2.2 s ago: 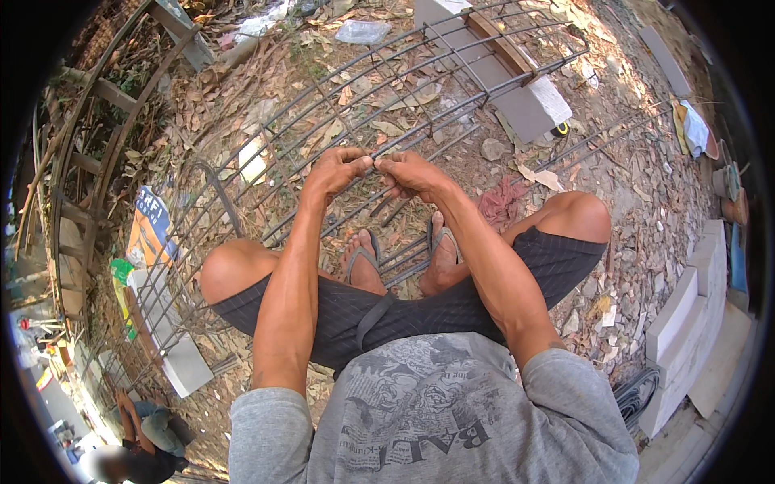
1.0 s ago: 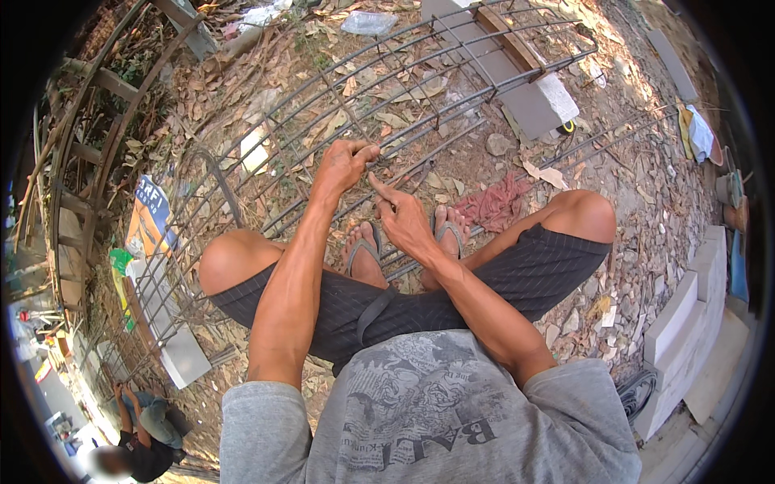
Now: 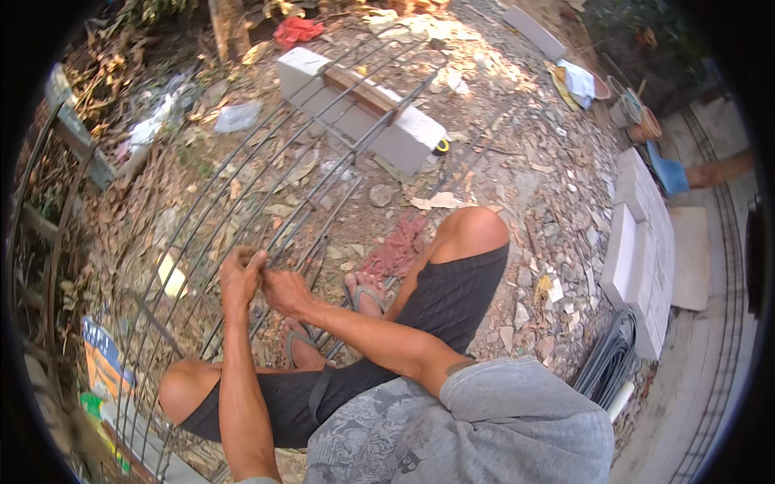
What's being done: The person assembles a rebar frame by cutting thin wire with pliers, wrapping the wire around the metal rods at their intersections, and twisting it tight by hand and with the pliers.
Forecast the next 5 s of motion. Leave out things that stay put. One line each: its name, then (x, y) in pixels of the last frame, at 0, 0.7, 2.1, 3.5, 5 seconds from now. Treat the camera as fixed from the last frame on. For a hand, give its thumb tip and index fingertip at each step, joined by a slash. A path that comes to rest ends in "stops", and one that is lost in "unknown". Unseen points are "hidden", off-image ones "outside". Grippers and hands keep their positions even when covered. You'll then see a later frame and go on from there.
thin tie wire: (263, 267) (235, 280) hidden hidden hidden
left hand: (263, 256)/(258, 259) (231, 246)/(233, 257) (246, 240)/(229, 227) (290, 216)/(284, 224) (256, 231)/(259, 243)
right hand: (268, 282)/(259, 270) (254, 304)/(232, 274) (279, 319)/(265, 306) (282, 230)/(288, 231) (297, 230)/(292, 239)

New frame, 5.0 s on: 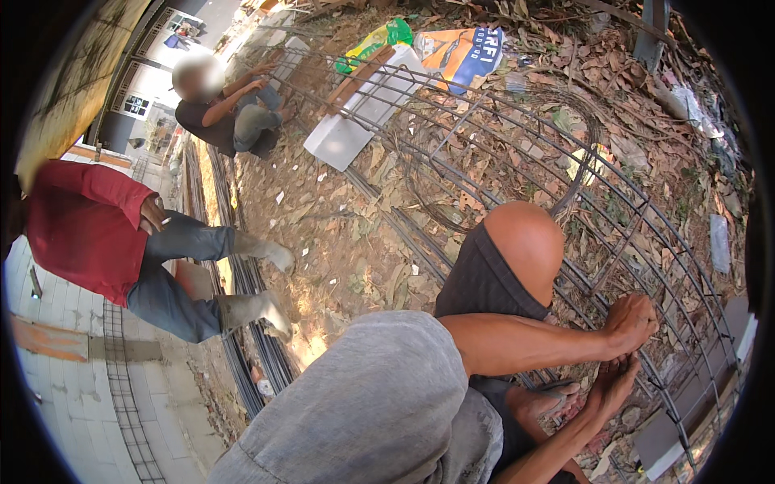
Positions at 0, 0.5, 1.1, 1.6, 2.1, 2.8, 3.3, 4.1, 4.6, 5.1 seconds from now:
left hand: (651, 327)/(641, 328) (631, 365)/(620, 359) (608, 377)/(635, 354) (575, 377)/(602, 353) (592, 339)/(603, 333) (592, 366)/(601, 360) (569, 402)/(591, 382) (615, 363)/(631, 341) (555, 411)/(568, 393) (645, 342)/(644, 316)
right hand: (637, 359)/(629, 350) (633, 365)/(628, 351) (643, 355)/(635, 348) (624, 343)/(618, 342) (623, 349)/(616, 343) (621, 345)/(617, 336) (627, 341)/(620, 334) (624, 321)/(620, 310) stops

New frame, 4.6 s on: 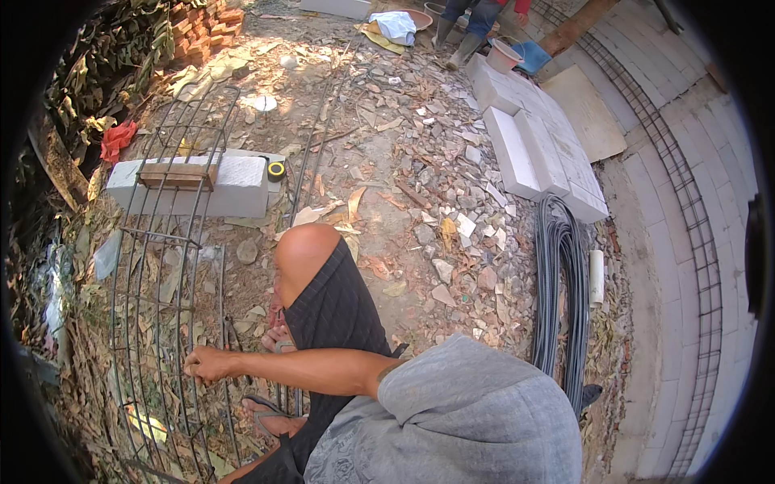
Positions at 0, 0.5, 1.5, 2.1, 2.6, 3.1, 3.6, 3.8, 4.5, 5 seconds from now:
metal pliers: (231, 336) (231, 336) (231, 336) (247, 376) (258, 345) (240, 368) (232, 365) (232, 357) (230, 358) (222, 352)
left hand: (266, 396)/(252, 390) (161, 412)/(158, 408) (183, 364)/(193, 365) (189, 369)/(196, 370) (188, 358)/(196, 360) (187, 352)/(196, 356) (187, 352)/(196, 354) (187, 353)/(196, 357) (188, 354)/(196, 357) (180, 350)/(193, 352)
right hand: (184, 370)/(189, 376) (186, 368)/(192, 376) (194, 353)/(200, 363) (235, 365)/(249, 335) (241, 333)/(247, 338) (256, 372)/(238, 358) (246, 370)/(229, 355) (245, 363)/(233, 346) (246, 373)/(235, 353) (241, 349)/(227, 330)

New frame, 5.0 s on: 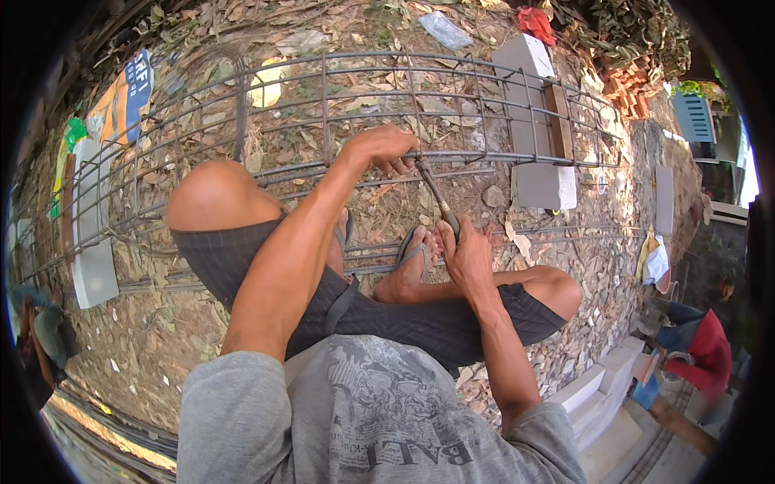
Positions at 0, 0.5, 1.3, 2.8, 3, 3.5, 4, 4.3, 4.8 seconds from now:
metal pliers: (441, 203) (433, 214) (425, 214) (419, 214) (436, 201) (426, 203) (425, 207) (422, 213) (415, 206)
left hand: (423, 146)/(413, 157) (425, 148)/(403, 161) (425, 147)/(401, 162) (420, 146)/(399, 157) (419, 146)/(398, 156) (421, 149)/(396, 158) (424, 147)/(398, 160) (429, 148)/(404, 159) (403, 59)/(388, 45)
right hand: (449, 226)/(461, 207) (431, 234)/(420, 225) (428, 228)/(416, 239) (420, 247)/(418, 227) (442, 234)/(468, 215) (417, 234)/(424, 231) (424, 232)/(443, 213) (417, 226)/(416, 229) (412, 241)/(439, 212)

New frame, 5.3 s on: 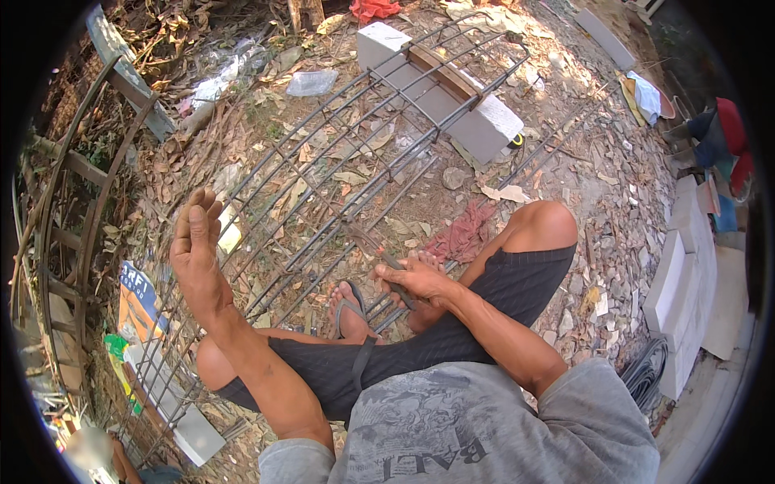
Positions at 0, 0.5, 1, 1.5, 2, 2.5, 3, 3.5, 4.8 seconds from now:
metal pliers: (379, 255) (375, 259) (385, 262) (443, 171) (411, 138) (398, 165) stops
thin tie wire: (340, 220) (334, 226) (352, 236) (358, 230) (385, 228) (400, 228) (415, 214) (380, 169) (306, 158)
left hand: (195, 205)/(202, 192) (327, 229)/(322, 246) (352, 237)/(361, 246) (357, 228)/(367, 230) (384, 229)/(393, 228) (402, 227)/(413, 235) (417, 239)/(435, 243) (329, 203)/(323, 193) (317, 169)/(320, 171)
right hand: (379, 272)/(384, 271) (379, 280)/(375, 265) (381, 267)/(375, 262) (435, 199)/(429, 163) (398, 131)/(407, 119) (403, 223)/(397, 223) (427, 180)/(417, 182) (437, 155)/(425, 154) (308, 150)/(316, 152)

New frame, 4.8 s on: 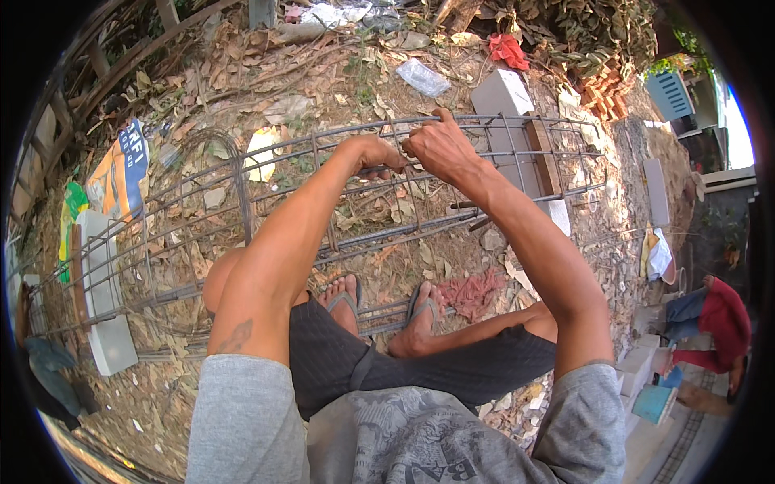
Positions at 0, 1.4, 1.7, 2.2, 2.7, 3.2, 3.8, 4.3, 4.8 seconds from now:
thin tie wire: (403, 150) (411, 153) (397, 168) (388, 180) (371, 172) (351, 184) (394, 151) (398, 160) (401, 164)
left hand: (404, 165)/(403, 167) (415, 149)/(405, 174) (411, 154)/(398, 172) (403, 160)/(390, 169) (391, 156)/(383, 165) (388, 155)/(380, 160) (395, 166)/(392, 167) (398, 170)/(394, 161) (397, 168)/(392, 169)
right hand: (416, 146)/(418, 152) (422, 147)/(426, 145) (398, 190)/(401, 190) (378, 214)/(380, 215) (354, 200)/(353, 198) (326, 222)/(336, 210) (388, 141)/(394, 141) (403, 156)/(410, 161) (411, 165)/(408, 163)

